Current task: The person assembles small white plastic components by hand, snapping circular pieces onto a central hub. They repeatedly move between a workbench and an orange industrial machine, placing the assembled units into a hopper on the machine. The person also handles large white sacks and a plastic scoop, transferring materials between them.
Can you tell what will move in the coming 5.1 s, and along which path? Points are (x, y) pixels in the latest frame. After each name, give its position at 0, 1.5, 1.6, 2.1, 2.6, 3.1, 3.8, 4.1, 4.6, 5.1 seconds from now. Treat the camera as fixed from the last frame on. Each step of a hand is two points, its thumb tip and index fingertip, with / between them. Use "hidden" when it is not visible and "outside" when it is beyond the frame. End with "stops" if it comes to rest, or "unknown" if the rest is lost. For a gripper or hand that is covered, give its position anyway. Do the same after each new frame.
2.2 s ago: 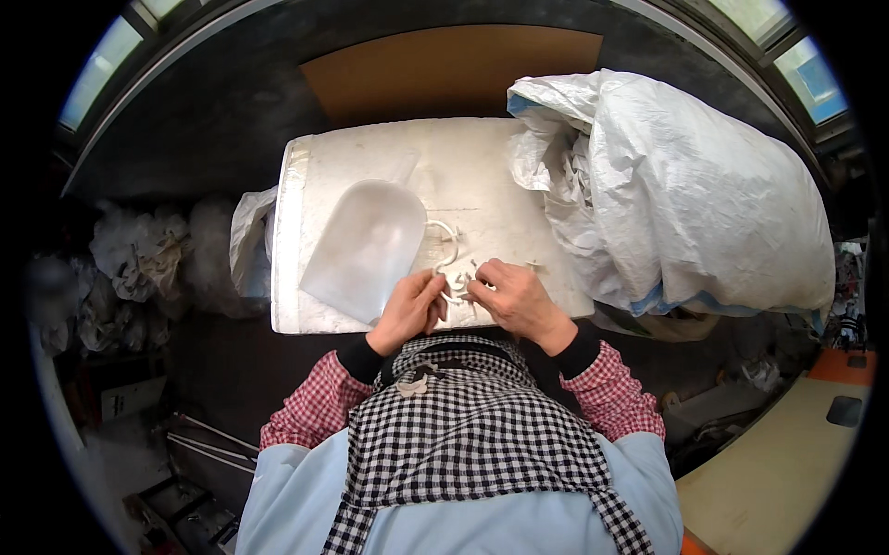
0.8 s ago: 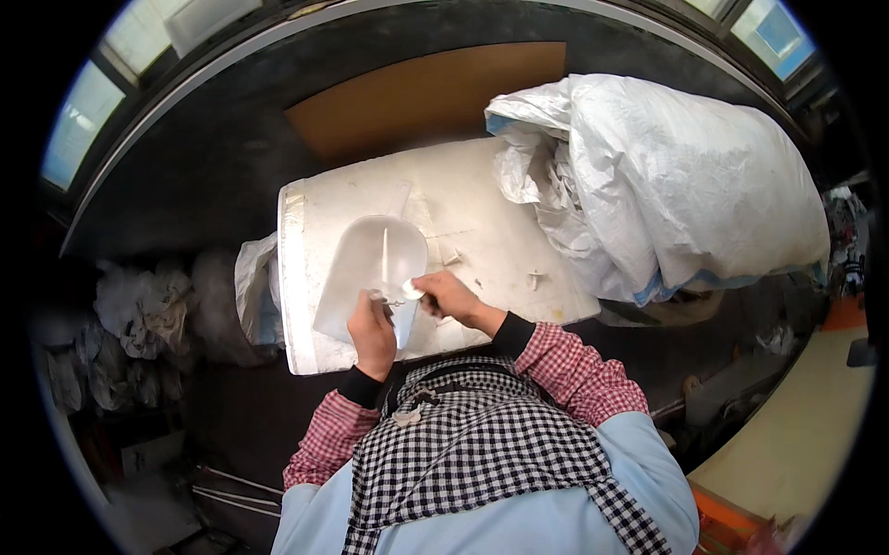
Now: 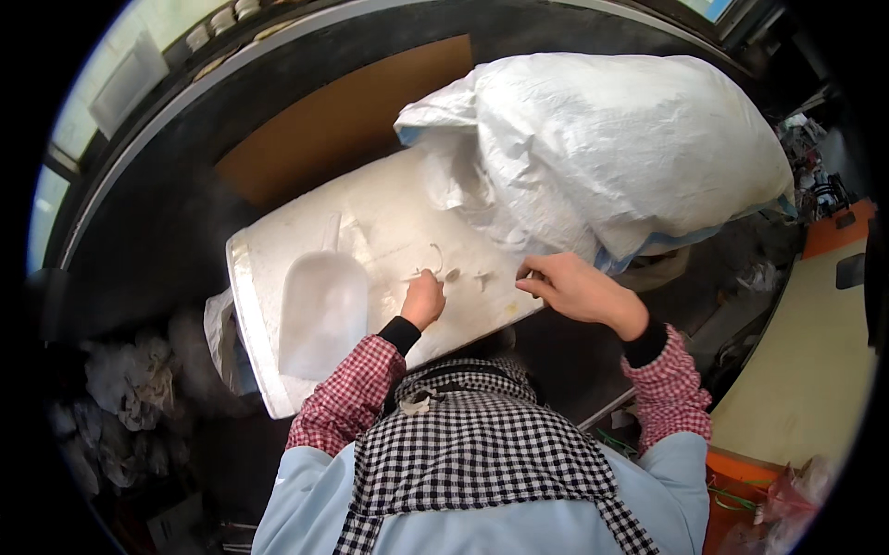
S-shaped white plastic piece: (433, 265) (433, 265) (433, 265) (433, 265) (433, 265) (422, 259) (326, 308) (330, 315) stops
white plastic disc with stem: (482, 279) (482, 279) (482, 279) (482, 279) (482, 279) (482, 279) (450, 248) (448, 246) (448, 287) (452, 304)
white plastic disc with stem: (451, 275) (451, 275) (451, 275) (451, 275) (451, 275) (451, 275) (451, 275) (410, 266) (414, 290) (410, 304)
white plastic disc with stem: hidden hidden hidden (415, 321) (411, 317) (411, 317) (411, 317) (411, 317) (438, 291) (441, 303)
left hand: (439, 284)/(434, 286) (408, 303)/(393, 302) (409, 294)/(395, 294) (425, 329)/(418, 332) (414, 341)/(401, 340) (418, 273)/(412, 281) (346, 314)/(335, 303) (409, 271)/(404, 264) (406, 299)/(408, 293) (407, 315)/(401, 309)
right hand: (521, 283)/(526, 278) outside outside outside outside (610, 271)/(586, 240) (454, 258)/(457, 241) (448, 249)/(448, 240) (447, 273)/(431, 283) (446, 286)/(426, 299)

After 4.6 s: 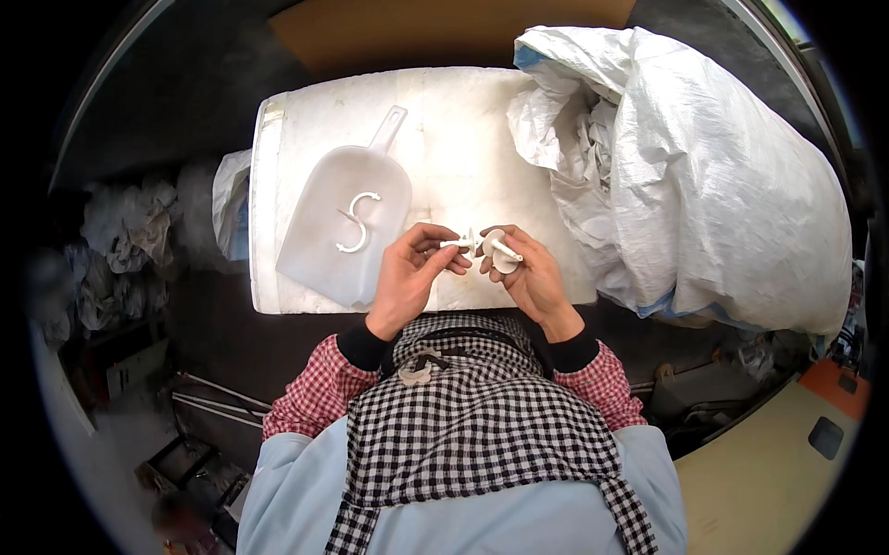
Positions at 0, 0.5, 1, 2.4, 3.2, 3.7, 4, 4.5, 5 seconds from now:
white plastic disc with stem: (503, 251) (501, 275) (498, 284) (509, 285) (512, 282) (505, 287) (496, 298) (493, 238) (492, 237)
white plastic disc with stem: (467, 243) (457, 260) (459, 269) (467, 270) (469, 264) (481, 282) (462, 296) (447, 257) (467, 256)
white plastic disc with stem: (488, 244) (486, 261) (482, 266) (489, 269) (493, 263) (490, 275) (481, 287) hidden hidden
left hand: (453, 248)/(457, 239) (446, 269)/(443, 260) (456, 276)/(450, 264) (473, 276)/(472, 264) (473, 271)/(469, 247) (485, 290)/(492, 264) (480, 298)/(477, 273) (452, 263)/(452, 252) (464, 261)/(464, 246)
right hand: (510, 235)/(486, 237) (504, 255)/(474, 255) (499, 263)/(475, 264) (516, 263)/(489, 269) (519, 263)/(491, 263) (510, 265)/(488, 257) (496, 278)/(480, 275) (496, 240)/(494, 230) (502, 237)/(501, 221)

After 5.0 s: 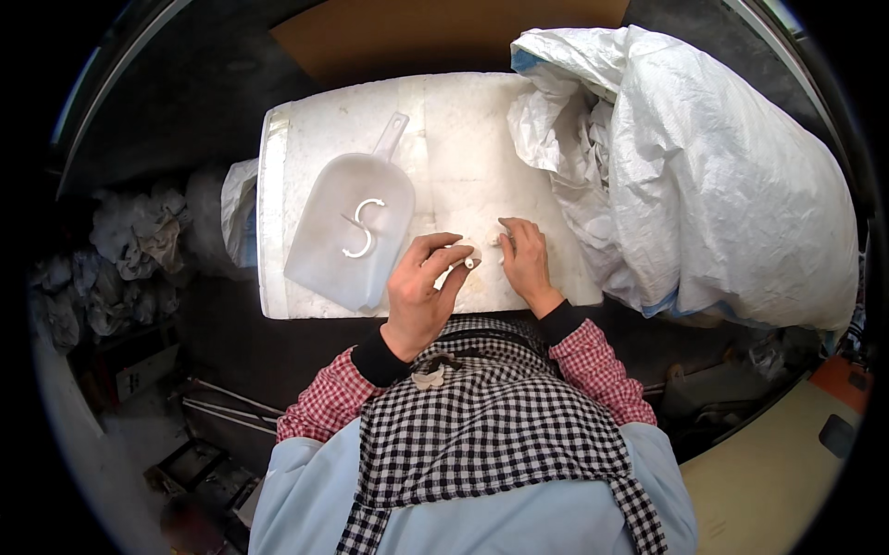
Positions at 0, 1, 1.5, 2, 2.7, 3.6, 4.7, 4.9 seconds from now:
white plastic disc with stem: (496, 240) hidden hidden (518, 265) stops
white plastic disc with stem: (468, 259) (482, 260) (495, 249) (502, 236) (494, 242) (441, 258) hidden hidden
left hand: (466, 264)/(465, 249) (465, 282)/(464, 245) (464, 278)/(458, 249) (467, 271)/(460, 246) (471, 266)/(466, 242) (435, 259)/(430, 253) (485, 267)/(485, 232) (487, 267)/(486, 232)
right hand: (506, 240)/(505, 224) (484, 276)/(495, 242) (493, 265)/(511, 232) (498, 253)/(519, 221) (493, 259)/(524, 215) (517, 235)/(516, 227) (508, 249)/(505, 232) (509, 249)/(504, 234)

